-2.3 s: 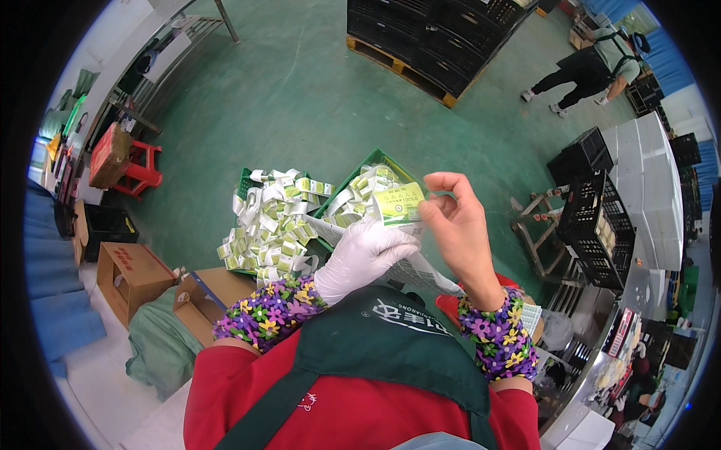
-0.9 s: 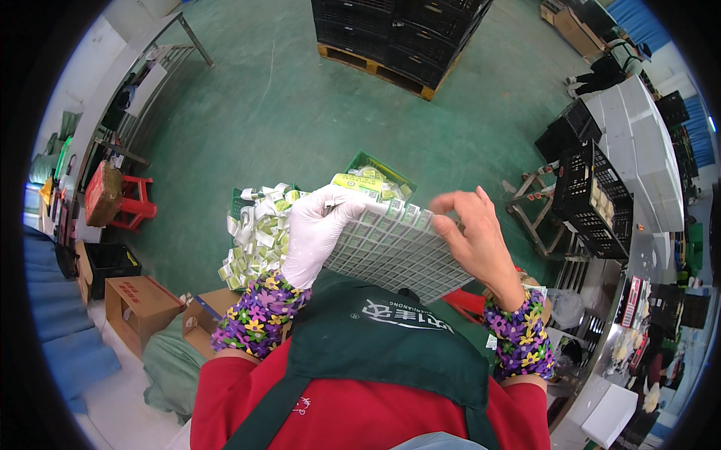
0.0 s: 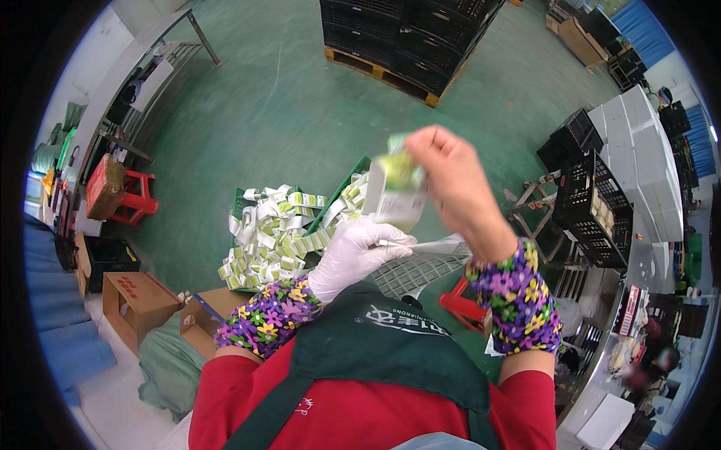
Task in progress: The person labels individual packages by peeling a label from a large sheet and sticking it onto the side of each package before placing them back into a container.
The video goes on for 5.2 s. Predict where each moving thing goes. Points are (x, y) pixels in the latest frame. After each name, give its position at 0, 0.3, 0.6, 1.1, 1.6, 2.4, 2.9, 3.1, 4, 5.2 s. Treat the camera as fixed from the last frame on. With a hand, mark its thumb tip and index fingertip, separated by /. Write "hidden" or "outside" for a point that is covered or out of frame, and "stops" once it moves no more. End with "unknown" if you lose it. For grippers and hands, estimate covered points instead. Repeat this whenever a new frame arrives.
sheet of small stickers: (419, 263) (418, 254) (408, 232) (421, 240) (399, 255) (397, 262) (408, 256) (389, 240) (392, 234) (421, 266)
long green and white packaging label strip: (395, 191) (377, 186) (377, 201) (392, 177) (374, 202) (375, 210) (376, 213) (348, 197) (351, 186) (388, 182)
left hand: (405, 252)/(406, 238) (397, 243)/(394, 230) (399, 243)/(395, 229) (399, 259)/(397, 247) (395, 244)/(392, 231) (392, 246)/(390, 233) (388, 247)/(388, 234) (360, 219)/(362, 211) (358, 201)/(363, 195) (391, 255)/(392, 248)
right hand: (408, 141)/(404, 146) (423, 138)/(425, 151) (401, 197)/(405, 209) (410, 148)/(411, 164) (401, 197)/(404, 177) (402, 204)/(400, 178) (417, 197)/(422, 180) (438, 218)/(440, 199) (450, 214)/(451, 208) (414, 122)/(411, 129)

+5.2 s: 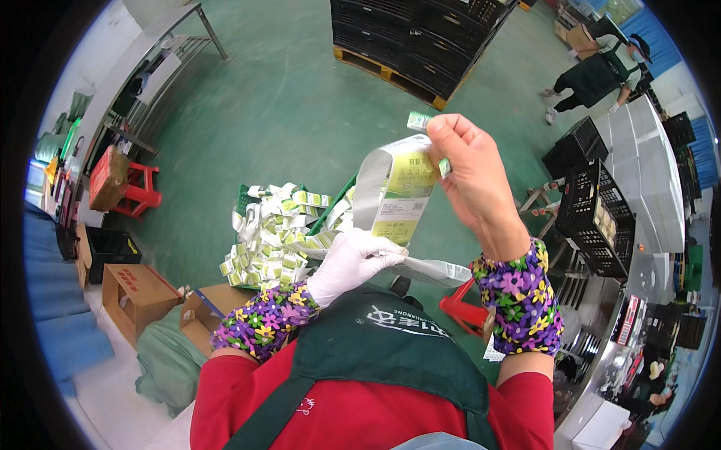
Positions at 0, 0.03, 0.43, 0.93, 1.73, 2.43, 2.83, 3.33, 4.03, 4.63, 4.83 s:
sheet of small stickers: (428, 270) (428, 269) (424, 276) (420, 246) (427, 269) (411, 240) (396, 239) (410, 248) (404, 245) (398, 243) (403, 245)
long green and white packaging label strip: (400, 186) (400, 186) (394, 210) (387, 204) (394, 188) (387, 207) (369, 184) (365, 181) (365, 179) (366, 178) (377, 185)
left hand: (398, 259)/(400, 251) (398, 260)/(399, 254) (405, 264)/(407, 257) (402, 252)/(404, 242) (402, 252)/(402, 242) (402, 251)/(408, 241) (362, 192)/(368, 186) (365, 200)/(366, 189) (357, 191)/(359, 183) (360, 189)/(363, 182) (385, 217)/(391, 199)
right hand: (430, 127)/(426, 134) (434, 123)/(430, 130) (406, 168)/(405, 172) (417, 192)/(419, 202) (452, 166)/(454, 159) (416, 202)/(423, 181) (446, 229)/(452, 209) (456, 224)/(465, 214) (456, 225)/(461, 223) (458, 229)/(461, 232) (465, 175)/(464, 182)

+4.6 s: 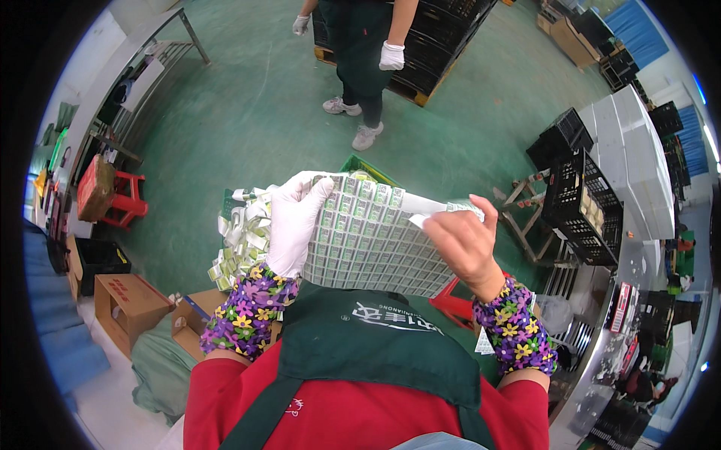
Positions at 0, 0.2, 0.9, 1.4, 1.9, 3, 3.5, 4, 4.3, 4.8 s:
sheet of small stickers: (374, 238) (380, 240) (382, 243) (379, 243) (404, 211) (381, 216) (386, 198) (386, 221) (381, 215) (385, 235)
long green and white packaging label strip: (340, 174) (351, 181) (348, 179) (353, 182) (369, 153) (355, 179) (359, 184) (365, 197) (362, 191) (358, 204)
left hand: (334, 186)/(338, 178) (361, 213)/(365, 194) (375, 221)/(371, 207) (373, 219)/(373, 205) (383, 237)/(383, 226) (370, 227)/(376, 210) (369, 225)/(373, 212) (369, 234)/(376, 226) (362, 234)/(373, 225) (376, 246)/(379, 230)
right hand: (435, 221)/(438, 223) (439, 165)/(438, 172) (388, 149)/(390, 160) (381, 171)/(394, 171) (389, 121)/(392, 135) (381, 193)/(382, 184) (402, 167)/(406, 174) (382, 184)/(385, 201) (380, 174)/(381, 189) (407, 171)/(406, 158)

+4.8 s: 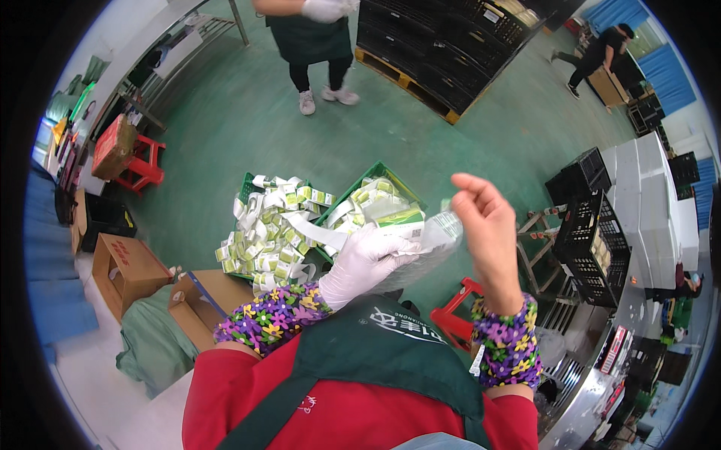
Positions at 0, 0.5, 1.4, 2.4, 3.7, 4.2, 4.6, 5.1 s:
sheet of small stickers: (419, 250) (407, 257) (415, 251) (406, 256) (429, 284) (417, 256) (420, 264) (413, 264)
long green and white packaging label strip: (399, 216) (399, 220) (402, 217) (379, 194) (424, 184) (397, 210) (421, 189) (397, 221)
left hand: (409, 259)/(415, 244) (407, 260)/(419, 252) (412, 264)/(414, 253) (383, 204)/(386, 200) (412, 268)/(411, 261) (412, 253)/(412, 242) (408, 270)/(406, 261) (410, 256)/(409, 245)
right hand: (454, 194)/(453, 181) (424, 218)/(433, 197) (426, 216)/(427, 192) (441, 242)/(451, 237) (461, 128)/(457, 137) (420, 211)/(427, 218) (448, 166)/(445, 178) (419, 214)/(427, 199)

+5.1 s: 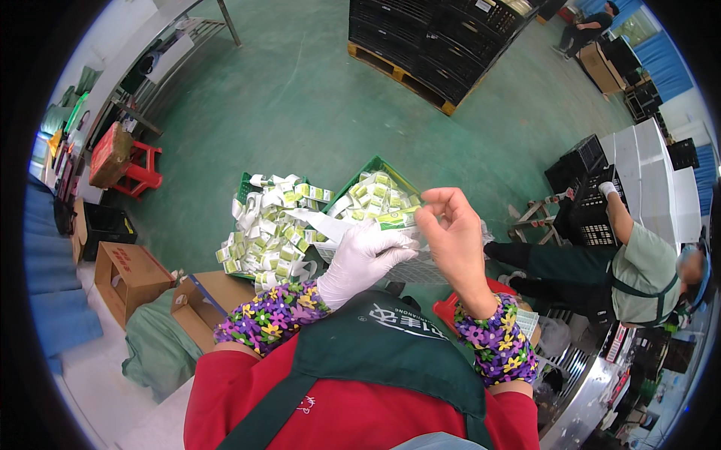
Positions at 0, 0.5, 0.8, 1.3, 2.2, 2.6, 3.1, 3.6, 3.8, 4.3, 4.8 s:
sheet of small stickers: (415, 263) (420, 244) (424, 261) (411, 270) (408, 262) (402, 257) (425, 255) (406, 261) (407, 255) (412, 264) (406, 260)
long green and white packaging label strip: (397, 219) (396, 219) (413, 202) (395, 218) (389, 199) (390, 201) (404, 207) (392, 212) (391, 207) (420, 191) (395, 213)
left hand: (411, 255)/(410, 244) (406, 255)/(406, 246) (408, 266)/(405, 258) (409, 259)/(409, 248) (395, 220)/(399, 217) (403, 220)/(406, 217) (408, 257)/(407, 251) (406, 248)/(403, 239) (407, 252)/(405, 242) (407, 270)/(407, 260) (414, 253)/(412, 243)
right hand: (419, 212)/(426, 195) (421, 214)/(427, 220) (429, 184)/(419, 183) (422, 222)/(421, 198) (430, 242)/(434, 235) (421, 232)/(425, 225) (413, 174)/(411, 182) (420, 203)/(421, 215) (409, 212)/(424, 217) (455, 163)/(447, 175) (416, 208)/(428, 193)

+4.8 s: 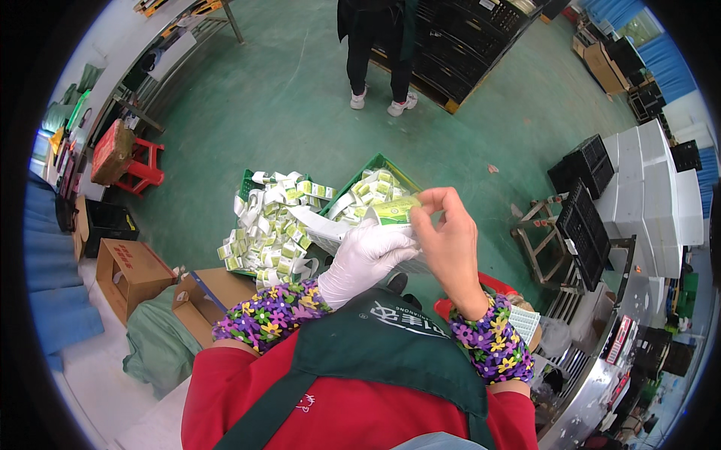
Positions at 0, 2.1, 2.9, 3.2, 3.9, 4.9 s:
sheet of small stickers: (406, 261) (412, 244) (391, 235) (380, 225) (406, 237) (406, 228)
long green and white packaging label strip: (395, 213) (371, 176) (363, 181) (320, 154) hidden (369, 176)
left hand: (414, 254)/(412, 244) (354, 174)/(365, 176) (331, 181)/(346, 187) (290, 154)/(306, 160) (340, 177)/(341, 165) (356, 187)/(361, 179)
right hand: (416, 208)/(429, 193) (457, 250)/(480, 215) (433, 224)/(447, 170) (448, 217)/(450, 201) (468, 222)/(484, 195) (462, 222)/(470, 201)

